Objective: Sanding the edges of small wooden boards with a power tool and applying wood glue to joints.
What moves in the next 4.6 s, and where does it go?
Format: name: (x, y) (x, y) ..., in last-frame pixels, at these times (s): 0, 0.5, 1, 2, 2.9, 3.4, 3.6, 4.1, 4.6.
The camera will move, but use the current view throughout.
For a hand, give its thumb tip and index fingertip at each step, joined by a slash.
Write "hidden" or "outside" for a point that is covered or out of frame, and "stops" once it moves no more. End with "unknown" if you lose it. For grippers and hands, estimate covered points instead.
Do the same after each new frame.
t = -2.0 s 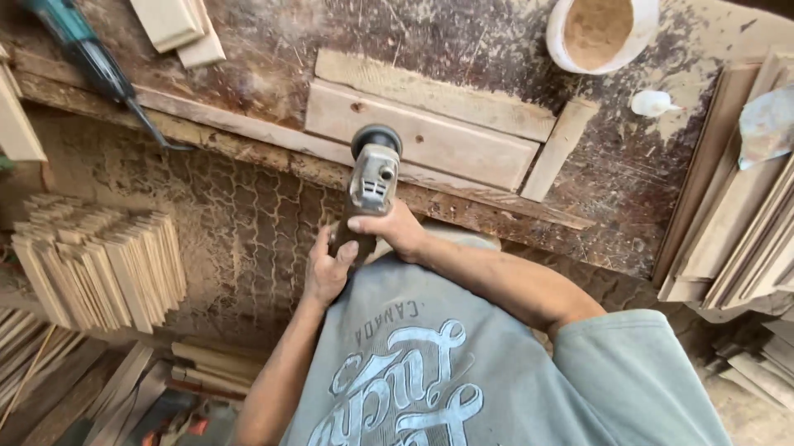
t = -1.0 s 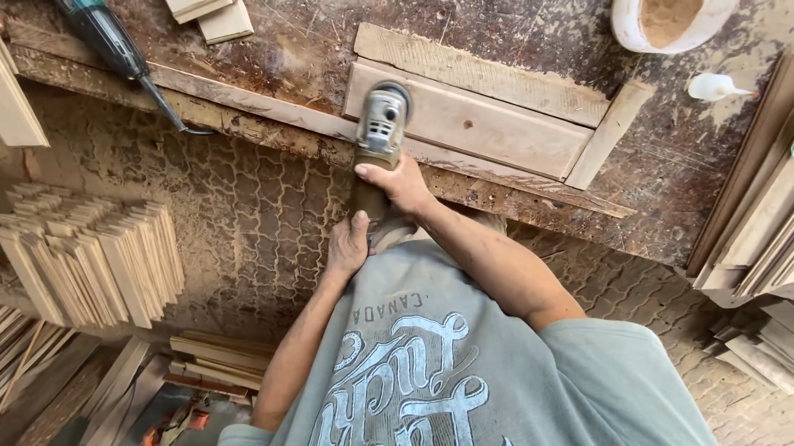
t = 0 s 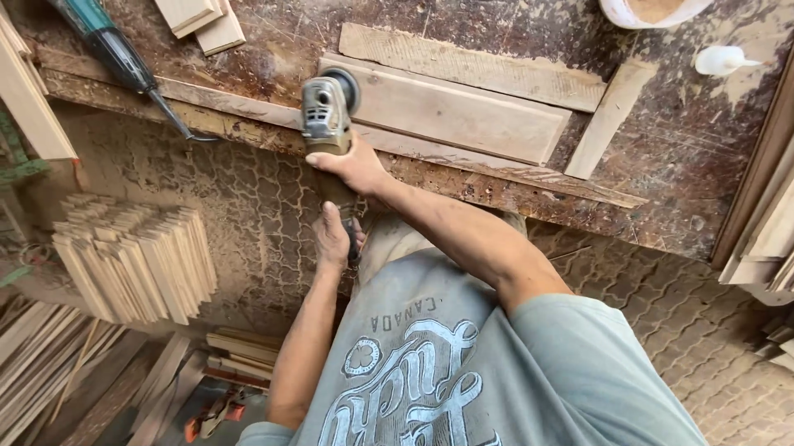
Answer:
angle grinder with sanding disc: (329, 149) (376, 180) (257, 189) (305, 140) (509, 172) (356, 143) (336, 143) (500, 185) (362, 154)
left hand: (325, 203)/(356, 225) (402, 232)/(349, 187) (279, 182)/(252, 173) (330, 161)/(288, 132) (504, 200)/(485, 167) (371, 172)/(337, 141) (353, 162)/(319, 144) (489, 201)/(469, 168) (374, 179)/(340, 154)
right hand: (309, 162)/(323, 146) (350, 198)/(371, 166) (363, 224)/(351, 182) (479, 198)/(485, 164) (565, 165)/(586, 148) (560, 113)/(646, 76) (557, 113)/(649, 69) (560, 104)/(661, 49) (567, 108)/(662, 54)

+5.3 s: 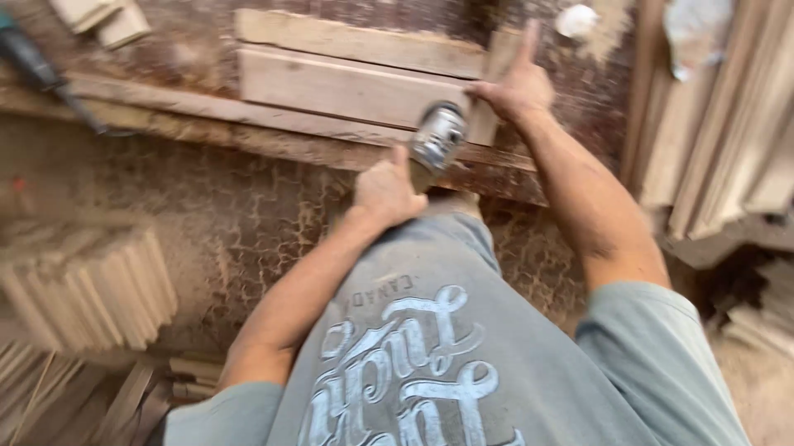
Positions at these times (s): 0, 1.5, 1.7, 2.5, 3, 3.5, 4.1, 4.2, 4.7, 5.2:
angle grinder with sanding disc: (422, 167) (339, 165) (388, 177) (255, 138) (440, 169) (214, 156) (269, 285) (276, 291) (220, 306) (193, 298)
pale wooden board with knots: (354, 90) (354, 90) (354, 90) (354, 90) (354, 90) (354, 90) (354, 90) (354, 90) (300, 98) (326, 143)
left hand: (415, 190)/(391, 154) (349, 188)/(306, 149) (385, 198)/(362, 172) (279, 158)/(231, 138) (442, 202)/(421, 155) (243, 161)/(216, 161) (258, 280)/(257, 279) (257, 291)/(260, 287) (193, 307)/(209, 300) (192, 298)/(182, 301)
right hand: (468, 87)/(539, 21) (479, 89)/(549, 23) (480, 89)/(546, 22) (479, 91)/(546, 21) (538, 91)/(559, 71) (397, 171)/(401, 141) (345, 261)/(317, 219) (355, 173)/(348, 137) (318, 99)/(310, 65) (279, 123)/(253, 91)

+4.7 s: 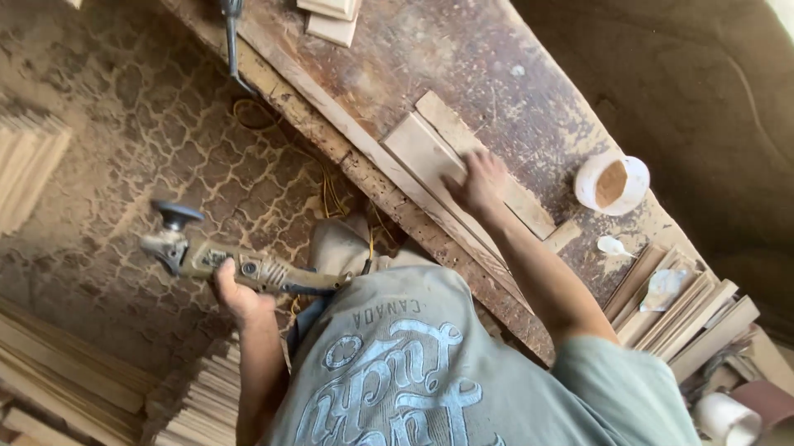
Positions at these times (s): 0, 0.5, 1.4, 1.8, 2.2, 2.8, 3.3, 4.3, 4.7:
angle grinder with sanding disc: (236, 265) (221, 242) (211, 222) (292, 168) (324, 178) (375, 193) (327, 201) (320, 129) (360, 108)
pale wooden board with knots: (453, 180) (457, 221) outside outside hidden hidden hidden hidden hidden
pinkish wooden board: (717, 337) (717, 337) (717, 337) (717, 337) (717, 337) (704, 377) (686, 313) (449, 148) (447, 160)
left hand: (221, 251)/(221, 250) (227, 242)/(202, 235) (219, 226)/(212, 231) (292, 173)/(313, 162) unknown
right hand: (443, 181)/(459, 161) (403, 172)/(402, 139) (411, 47)/(408, 45) (476, 232)/(478, 225) (625, 373)/(636, 389) (612, 386)/(624, 407) (594, 346)/(599, 365) (468, 205)/(484, 175) (481, 228)/(494, 213)

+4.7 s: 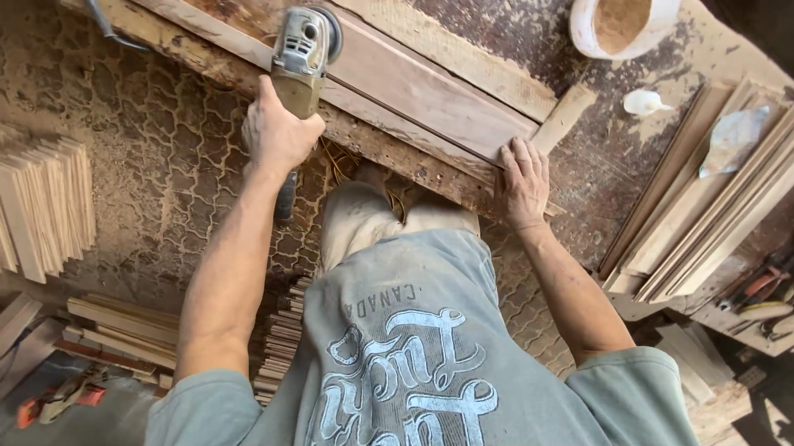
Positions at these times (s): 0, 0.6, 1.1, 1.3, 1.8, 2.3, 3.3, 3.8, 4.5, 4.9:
angle grinder with sanding disc: (295, 93) (371, 132) (387, 141) (438, 166) (478, 174) (344, 120) (300, 113) (474, 203) (329, 131) (467, 202)
left hand: (307, 120)/(271, 80) (380, 161)/(344, 119) (393, 169)/(367, 128) (438, 190)/(421, 152) (468, 190)/(458, 159) (360, 145)/(318, 107) (313, 136)/(277, 107) (457, 217)/(452, 189) (342, 160)/(305, 118) (456, 220)/(449, 180)
right hand: (493, 166)/(501, 144) (509, 182)/(543, 155) (505, 186)/(550, 154) (507, 186)/(554, 156) (521, 180)/(566, 155) (511, 164)/(573, 133) (527, 138)/(607, 121) (526, 136)/(613, 110) stops

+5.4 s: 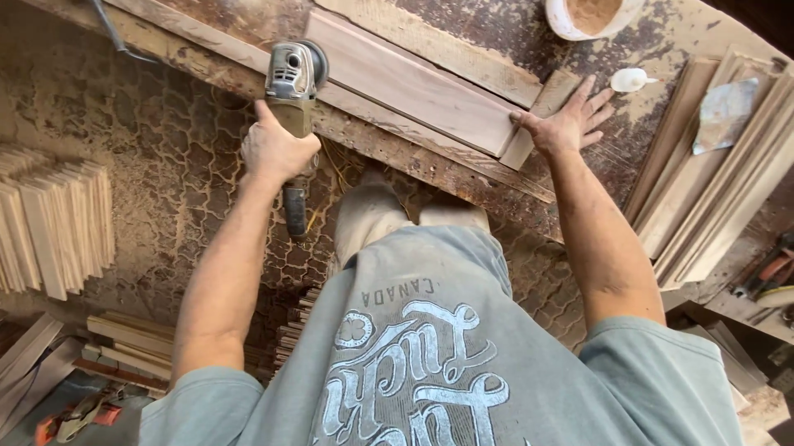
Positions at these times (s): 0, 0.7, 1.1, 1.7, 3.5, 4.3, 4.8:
angle grinder with sanding disc: (290, 114) (367, 157) (206, 202) (236, 266) (267, 233) (292, 234) (268, 257)
pinkish wooden board: (413, 83) (413, 83) (409, 86) (399, 122) hidden hidden hidden
light wooden board with dark grain streak: (742, 192) (742, 192) (742, 192) (742, 192) outside (473, 129) (361, 55)
left hand: (306, 137)/(266, 106) (372, 178)/(345, 145) (236, 211)/(209, 203) (240, 261)/(242, 265) (273, 298)/(274, 280) (314, 240)/(284, 244) (290, 266)/(274, 265)
right hand: (515, 116)/(594, 77) (484, 131)/(507, 93) (363, 92)/(367, 48) (329, 80)/(342, 59) (708, 236)/(772, 240) (505, 172)/(526, 161) (420, 82)/(428, 52)

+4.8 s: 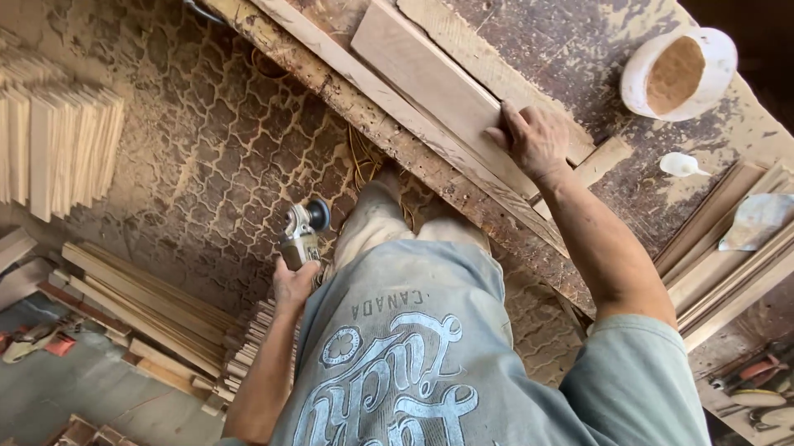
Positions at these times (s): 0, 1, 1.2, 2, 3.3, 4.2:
angle grinder with sanding disc: (299, 251) (446, 171) (482, 202) (418, 151) (395, 143) (348, 116)
light wooden board with dark grain streak: (453, 99) (467, 123) stops
left hand: (319, 266)/(301, 260) (445, 197)/(426, 144) (472, 227)/(464, 182) (417, 178)/(397, 133) (395, 170)/(372, 113) (360, 143)/(323, 97)
right hand: (489, 127)/(504, 103) (488, 221)/(501, 210) (513, 230)/(553, 217) (520, 202)/(579, 192) (566, 174)/(620, 174) (557, 183)/(633, 170)

